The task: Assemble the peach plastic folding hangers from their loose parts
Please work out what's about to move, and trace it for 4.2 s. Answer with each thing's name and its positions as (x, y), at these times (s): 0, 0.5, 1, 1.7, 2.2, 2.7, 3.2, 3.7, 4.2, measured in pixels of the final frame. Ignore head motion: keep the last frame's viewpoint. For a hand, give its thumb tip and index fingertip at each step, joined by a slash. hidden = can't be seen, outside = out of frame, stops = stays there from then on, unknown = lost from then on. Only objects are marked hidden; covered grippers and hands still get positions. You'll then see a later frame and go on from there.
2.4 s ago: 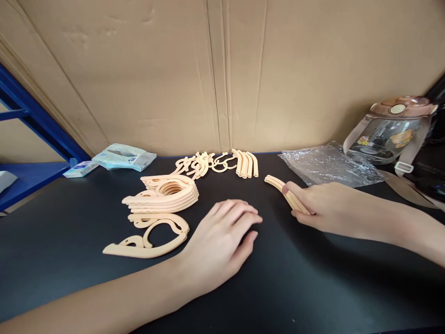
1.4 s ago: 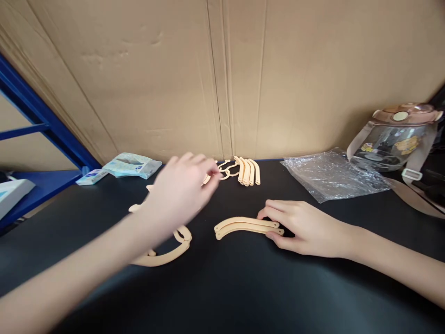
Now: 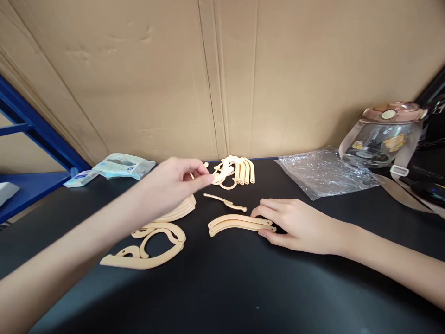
peach curved hanger arm: (241, 225) (240, 228) (248, 230) (245, 235) stops
peach notched hanger end piece: (222, 172) (251, 236) (255, 249) stops
peach hanger hook: hidden hidden hidden hidden hidden (249, 183) (257, 189) (249, 198) (250, 215)
left hand: (215, 179)/(205, 190) (225, 235)/(223, 248) (231, 250)/(228, 258) (245, 262)/(239, 212) (241, 257)/(241, 225) (242, 255)/(241, 218) (246, 261)/(245, 214) (241, 240)/(238, 222) (235, 234)/(237, 235)
right hand: (263, 231)/(256, 225) (266, 242)/(258, 224) (265, 238)/(257, 222) (238, 186)/(234, 184) (216, 173)/(219, 175) (267, 175)/(267, 180) (273, 189)/(274, 194) (265, 204)/(270, 214) (267, 218)/(260, 230)

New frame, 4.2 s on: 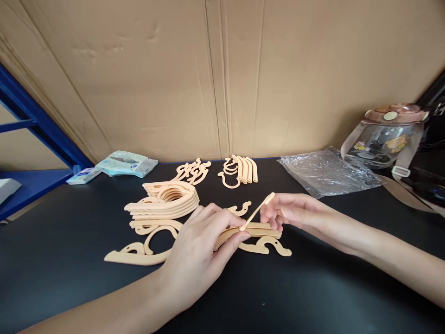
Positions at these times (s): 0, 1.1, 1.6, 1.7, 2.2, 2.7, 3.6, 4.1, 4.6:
peach curved hanger arm: (252, 233) (248, 232) (247, 232) (250, 222) (246, 202) (241, 252) (243, 235) (258, 262) (260, 263)
peach notched hanger end piece: (260, 246) (260, 246) (260, 246) (262, 233) (267, 239) stops
peach hanger hook: (257, 211) (287, 184) (290, 184) (293, 183) (291, 185) (288, 176) (281, 189) (276, 197) (267, 213)
left hand: (242, 230)/(243, 231) (232, 231)/(221, 236) (222, 233)/(215, 246) (222, 221)/(216, 233) (216, 196)/(217, 197) (225, 193)/(230, 194) (253, 233)/(255, 227) (269, 263)/(263, 285) (266, 268)/(262, 286)
right hand: (274, 213)/(267, 225) (283, 182)/(276, 180) (290, 179)/(291, 192) (292, 177)/(298, 190) (290, 183)/(288, 183) (286, 188)/(288, 179) (275, 206)/(277, 200) (276, 218)/(266, 201) (270, 230)/(253, 213)

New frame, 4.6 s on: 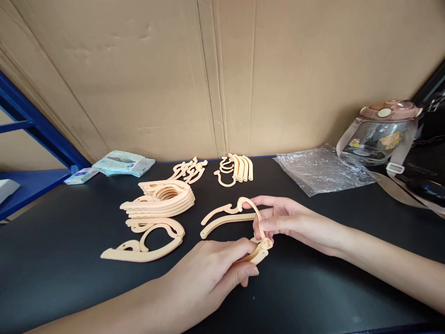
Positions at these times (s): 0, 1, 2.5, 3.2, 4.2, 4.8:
peach curved hanger arm: (252, 259) (249, 246) (201, 270) (200, 273) (196, 278) (198, 272)
peach curved hanger arm: (229, 219) (229, 219) (260, 217) (262, 218) (254, 239) (255, 230)
peach hanger hook: (257, 211) (266, 200) (229, 189) (235, 197) (229, 193) (234, 197)
left hand: (254, 264)/(250, 281) (252, 249)/(253, 258) (231, 208)/(246, 204) (234, 212)/(256, 214) (235, 213)/(247, 226) (229, 210)/(246, 216)
right hand: (258, 227)/(243, 211) (258, 222)/(251, 199) (269, 184)/(290, 199) (268, 182)/(283, 202) (260, 221)/(270, 224) (259, 231)/(283, 237)

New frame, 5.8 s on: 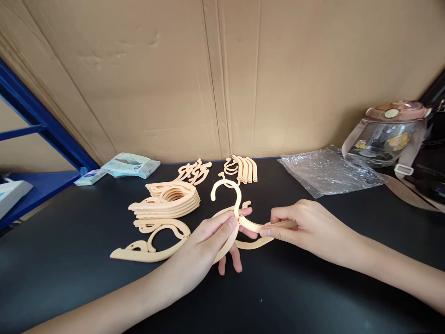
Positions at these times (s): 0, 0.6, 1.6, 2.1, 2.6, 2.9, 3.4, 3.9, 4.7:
peach curved hanger arm: (222, 251) (242, 262) (269, 208) (264, 213) (264, 218) (263, 219) (265, 223) (265, 227) (266, 231)
peach curved hanger arm: (264, 229) (246, 197) (265, 189) (262, 196) (260, 200) (259, 201) (255, 205) (251, 208) (247, 218)
peach notched hanger end piece: (228, 211) (228, 211) (238, 214) (234, 214) (239, 217) (236, 224) (236, 231) (237, 231) (243, 237)
peach hanger hook: (237, 189) (237, 201) (267, 198) (271, 205) (272, 209) (272, 210) (269, 214) (267, 218) (267, 223)
left hand: (242, 214)/(255, 219) (256, 239)/(249, 283) (235, 224)/(241, 217) (226, 216)/(239, 204) (235, 221)/(239, 218) (236, 219)/(235, 228) (245, 232)/(234, 240) (247, 234)/(236, 240) (243, 239)/(236, 236)
right hand: (261, 229)/(290, 238) (270, 226)/(245, 217) (282, 189)/(277, 188) (267, 211)/(260, 207) (267, 224)/(263, 220) (266, 223)/(265, 221) (263, 231)/(262, 228) (262, 237)/(258, 232) (261, 241)/(260, 238)

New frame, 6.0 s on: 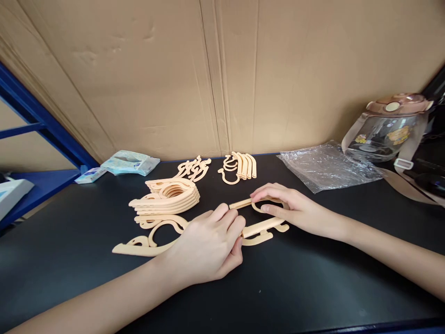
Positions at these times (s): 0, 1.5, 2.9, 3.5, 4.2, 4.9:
peach curved hanger arm: (264, 225) (268, 233) (223, 204) (233, 203) (218, 207) (216, 202)
peach curved hanger arm: (247, 201) (259, 202) (254, 243) (247, 266) (255, 263) (237, 235)
peach notched hanger end piece: hidden (251, 212) (236, 195) (241, 206) (233, 201) (234, 202)
peach notched hanger end piece: (263, 237) (263, 237) (263, 237) (261, 235) (282, 233) (270, 208)
peach hanger hook: (256, 208) (255, 210) (242, 216) (241, 223) (238, 213) (228, 207)
left hand: (237, 234)/(233, 238) (234, 220)/(251, 207) (229, 205)/(231, 194) (225, 213)/(237, 208) (261, 275)/(267, 249) (238, 236)/(238, 240)
right hand: (262, 207)/(252, 205) (261, 207)/(255, 200) (263, 236)/(253, 214) (268, 228)/(257, 229) (270, 219)/(287, 216) (274, 216)/(277, 220)

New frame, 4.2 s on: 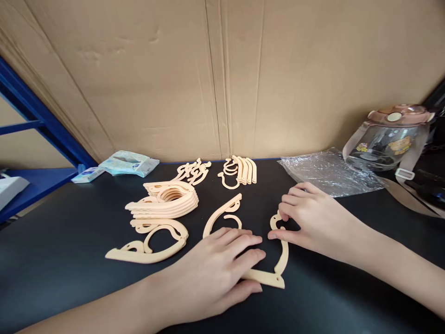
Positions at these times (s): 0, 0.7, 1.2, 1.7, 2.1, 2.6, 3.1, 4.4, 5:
peach curved hanger arm: (217, 213) (216, 209) (216, 203) (218, 200) (218, 201) (220, 204) (227, 198) (240, 240) (264, 277)
peach curved hanger arm: (254, 276) (235, 244) (239, 241) (240, 243) (242, 249) (245, 256) (244, 252) (280, 241) (272, 236)
peach notched hanger end piece: (232, 208) (233, 209) (231, 201) (232, 198) (233, 200) (236, 203) (235, 197) (237, 213) (239, 257)
peach notched hanger end piece: (283, 243) (271, 217) (268, 229) (269, 238) (271, 251) (274, 268) (284, 207) hidden (246, 235)
peach hanger hook: (238, 221) (227, 214) (230, 210) (232, 210) (234, 212) (236, 217) (237, 217) (260, 225) (249, 250)
left hand: (260, 289)/(267, 260) (237, 245)/(237, 249) (243, 245)/(241, 245) (245, 245)/(240, 248) (246, 252)/(240, 256) (248, 259)/(242, 264) (235, 225)/(244, 211) (225, 230)/(243, 220) (258, 291)/(258, 214)
right hand: (270, 228)/(288, 225) (275, 225)/(278, 229) (271, 229)/(274, 249) (280, 240)/(282, 258) (276, 258)/(275, 264) (268, 269)/(279, 270) (272, 254)/(283, 263) (290, 221)/(269, 228) (267, 244)/(265, 248)

